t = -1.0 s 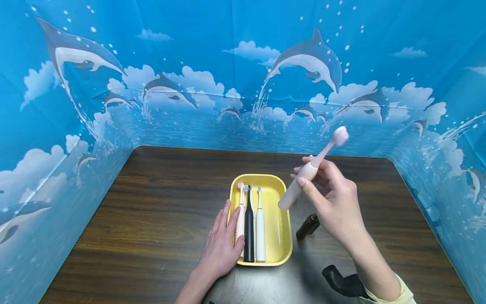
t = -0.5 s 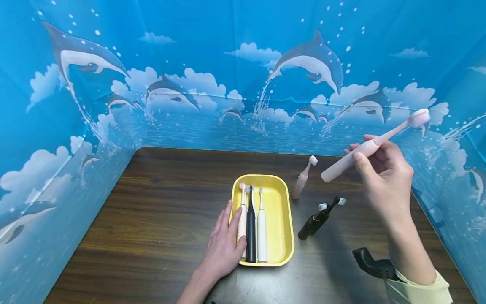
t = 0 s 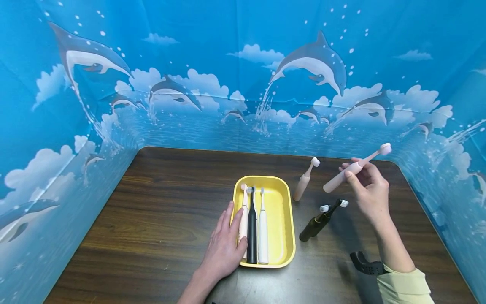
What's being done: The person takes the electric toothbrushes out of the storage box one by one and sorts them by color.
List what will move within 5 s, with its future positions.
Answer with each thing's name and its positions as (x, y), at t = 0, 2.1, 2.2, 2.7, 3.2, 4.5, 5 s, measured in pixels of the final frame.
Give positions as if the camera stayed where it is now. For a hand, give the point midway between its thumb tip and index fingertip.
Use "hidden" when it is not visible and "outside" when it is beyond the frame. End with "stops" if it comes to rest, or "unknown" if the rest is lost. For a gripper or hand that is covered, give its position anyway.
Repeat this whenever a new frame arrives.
pink electric toothbrush: (354, 169) (315, 181) stops

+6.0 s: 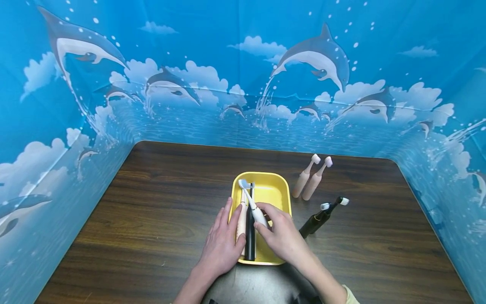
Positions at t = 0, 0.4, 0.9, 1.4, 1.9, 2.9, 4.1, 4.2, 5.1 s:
white electric toothbrush: (259, 217) (259, 216) (266, 214) (271, 212) (277, 207) (290, 206) (348, 224) (357, 222) (367, 191)
right hand: (248, 216) (249, 216) (255, 213) (260, 211) (267, 205) (280, 203) (337, 218) (345, 218) (363, 187)

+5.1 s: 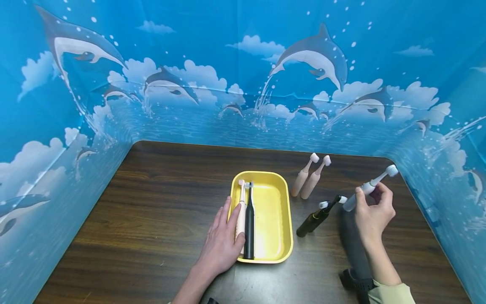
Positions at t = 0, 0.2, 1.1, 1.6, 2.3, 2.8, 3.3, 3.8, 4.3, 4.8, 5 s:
black electric toothbrush: (250, 220) (250, 220) (250, 220) (250, 220) (250, 220) (250, 220) (247, 218) (245, 217) (253, 210) (266, 204) (271, 205)
right hand: (361, 186) (360, 184) (361, 185) (383, 179) (314, 213) (252, 205) (242, 217) (240, 221) (246, 214) (260, 210) (265, 212)

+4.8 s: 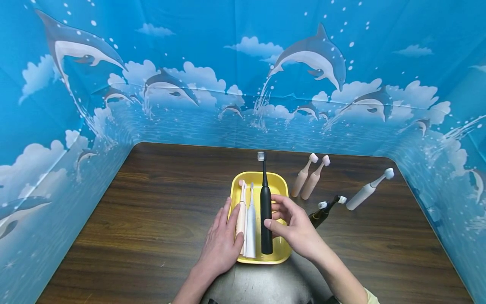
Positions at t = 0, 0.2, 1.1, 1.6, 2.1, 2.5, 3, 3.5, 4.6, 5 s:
black electric toothbrush: (266, 204) (271, 205) (301, 221) (320, 229) (324, 229) (325, 231) (324, 228) (324, 222) stops
right hand: (259, 210) (264, 212) (292, 230) (308, 238) (316, 236) (316, 234) (317, 232) (316, 228) (295, 226) (256, 211)

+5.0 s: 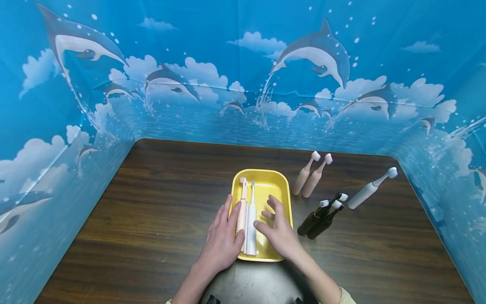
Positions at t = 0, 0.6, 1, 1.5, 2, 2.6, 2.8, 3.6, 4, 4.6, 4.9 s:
white electric toothbrush: (251, 218) (251, 217) (250, 216) (253, 212) (262, 202) (280, 195) (285, 196) (316, 191) (331, 189) (363, 189) (387, 188)
right hand: (257, 208) (248, 211) (244, 218) (247, 214) (256, 206) (274, 202) (279, 202) (306, 198) (317, 195) (347, 193) (368, 192)

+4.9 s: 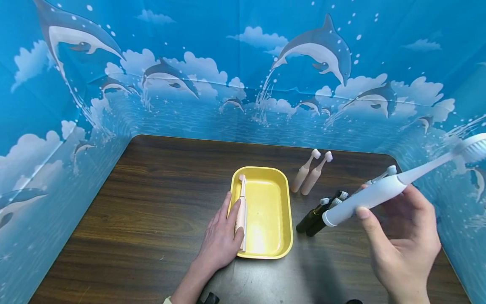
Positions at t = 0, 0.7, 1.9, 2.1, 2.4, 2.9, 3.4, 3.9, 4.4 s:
white electric toothbrush: (390, 187) (409, 195) (383, 196) (382, 194) (378, 194) (375, 193) stops
right hand: (370, 191) (392, 199) (376, 197) (376, 196) (373, 196) (370, 195) (366, 195) (395, 191) (324, 218)

